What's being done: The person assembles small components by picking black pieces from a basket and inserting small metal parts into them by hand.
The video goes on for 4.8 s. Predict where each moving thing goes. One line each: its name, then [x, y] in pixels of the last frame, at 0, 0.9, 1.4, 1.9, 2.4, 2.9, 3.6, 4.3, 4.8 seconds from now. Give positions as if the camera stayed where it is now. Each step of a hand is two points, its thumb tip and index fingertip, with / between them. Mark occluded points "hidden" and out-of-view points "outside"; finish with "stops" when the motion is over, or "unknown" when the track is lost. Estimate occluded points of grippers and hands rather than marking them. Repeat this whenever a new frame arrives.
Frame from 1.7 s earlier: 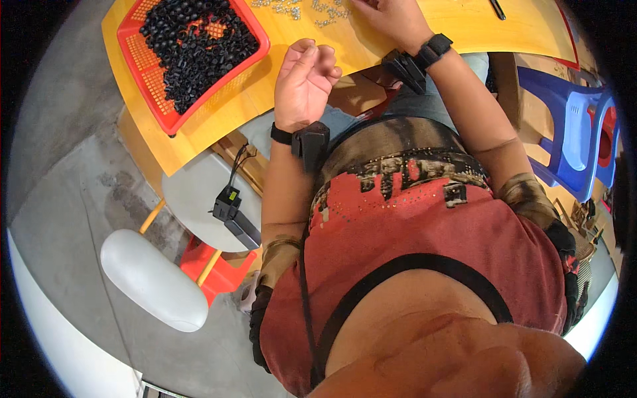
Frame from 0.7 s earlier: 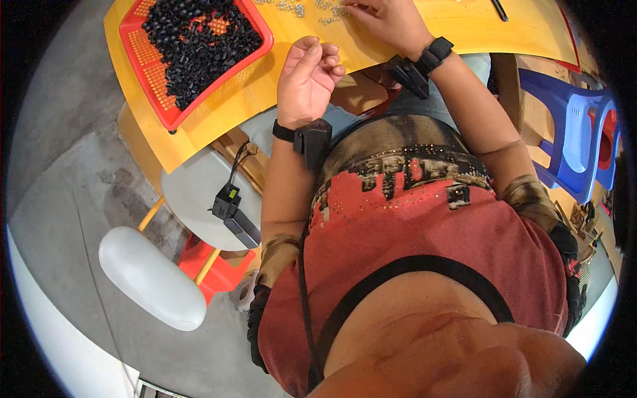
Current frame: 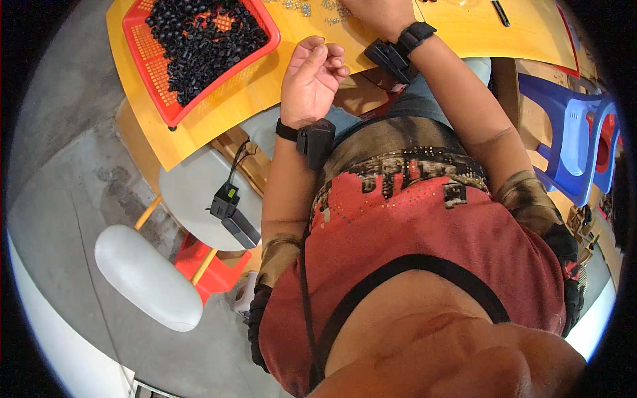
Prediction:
small metal spring part: hidden [341, 16] [338, 35] [340, 44] [341, 40] [340, 53] [348, 56] [350, 48] [346, 42]
round black plastic cap: hidden hidden hidden hidden hidden hidden hidden [222, 66] [323, 48]
left hand: [316, 49]/[318, 42] [316, 44]/[318, 35] [320, 38]/[324, 33] [323, 54]/[325, 48] [179, 48]/[179, 46] [181, 33]/[181, 30] [193, 29]/[188, 26] [211, 73]/[219, 52] [312, 57]/[317, 36]
right hand: outside [345, 13]/[349, 9] [343, 39]/[342, 34] [351, 42]/[346, 34] [344, 43]/[343, 39] [344, 54]/[344, 49] [355, 60]/[352, 54] [356, 51]/[354, 46] [357, 44]/[350, 38]

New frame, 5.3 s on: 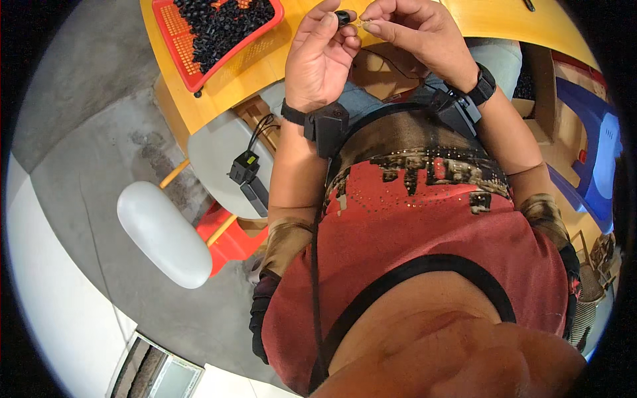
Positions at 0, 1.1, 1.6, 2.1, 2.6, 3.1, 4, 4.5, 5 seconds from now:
round black plastic cap: [341, 18] [361, 25] [368, 32] [366, 28] [368, 28] [353, 28] [363, 21] stops
left hand: [321, 17]/[332, 4] [346, 25]/[351, 13] [357, 33]/[366, 22] [355, 30]/[358, 18] [353, 28]/[357, 18] [339, 29]/[345, 20] [346, 21]/[355, 14] stops
right hand: [370, 27]/[363, 22] [373, 33]/[371, 26] [373, 39]/[373, 29] [376, 27]/[374, 24] outside outside [380, 21]/[373, 10] [384, 25]/[365, 12] [385, 25]/[372, 13]

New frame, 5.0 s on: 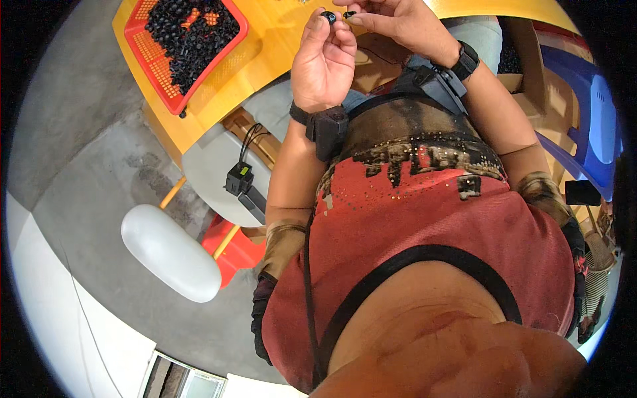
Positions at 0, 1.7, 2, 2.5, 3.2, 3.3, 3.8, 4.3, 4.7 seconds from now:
round black plastic cap: [328, 17] [327, 18] [333, 18] [336, 18] [339, 19] [338, 19] [339, 21] [340, 25] [346, 26]
small black plastic insert: [349, 14] [345, 15] [347, 16] [349, 17] [351, 19] [351, 19] [351, 23] [350, 28] [354, 31]
left hand: [312, 22]/[320, 11] [310, 26]/[315, 17] [318, 22]/[324, 12] [323, 23]/[326, 11] [326, 27]/[324, 13] [325, 27]/[324, 13] [334, 26]/[329, 12] [329, 28]/[327, 15] [335, 28]/[335, 17]
right hand: [349, 19]/[335, 9] [350, 19]/[341, 14] [353, 20]/[346, 14] [354, 21]/[349, 14] [356, 24]/[352, 18] [355, 25]/[351, 19] [355, 28]/[352, 19] [351, 35]/[350, 24] [362, 38]/[355, 20]

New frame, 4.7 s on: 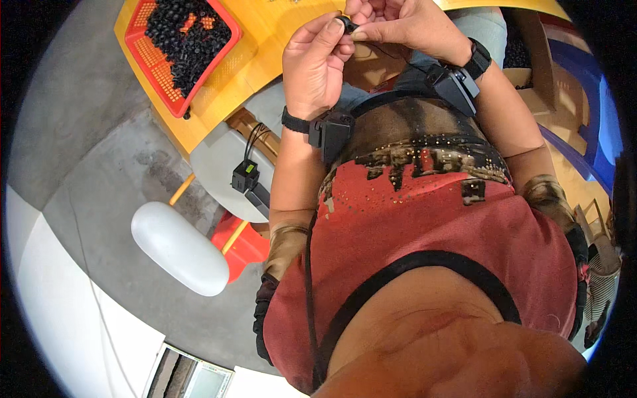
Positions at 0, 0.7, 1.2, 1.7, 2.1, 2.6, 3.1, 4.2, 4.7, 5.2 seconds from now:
round black plastic cap: [343, 24] [354, 34] [351, 47] [359, 48] [348, 47] [359, 43] hidden hidden hidden hidden
small black plastic insert: [352, 28] [363, 37] hidden hidden hidden hidden hidden hidden hidden hidden
small black plastic insert: hidden hidden hidden hidden hidden hidden hidden outside outside [347, 8]
left hand: [333, 26]/[333, 15] [343, 34]/[333, 12] [346, 51]/[337, 12] [352, 49]/[351, 20] [340, 50]/[341, 22] [344, 42]/[348, 22] [335, 30]/[335, 19] [321, 27]/[322, 23] [322, 26]/[325, 19] [334, 12]/[334, 6]
right hand: [360, 36]/[352, 17] [369, 54]/[339, 37] [361, 63]/[332, 48] [367, 66]/[352, 51] [357, 60]/[344, 50] [365, 55]/[345, 43] outside outside outside [349, 12]/[349, 1]

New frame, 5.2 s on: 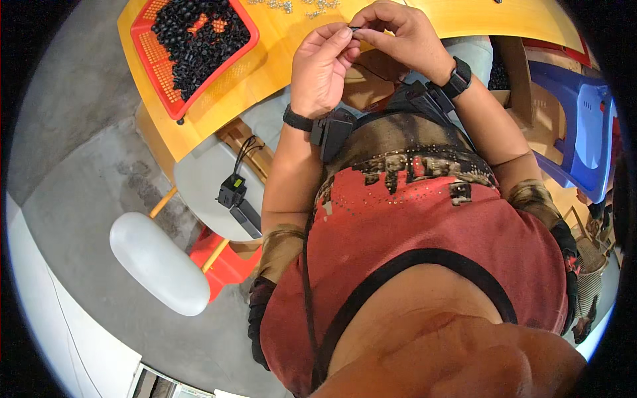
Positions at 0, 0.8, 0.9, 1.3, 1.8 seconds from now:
left hand: [342, 32]/[342, 27] [336, 29]/[343, 26] [336, 30]/[342, 27] [347, 38]/[340, 24] [358, 40]/[343, 25]

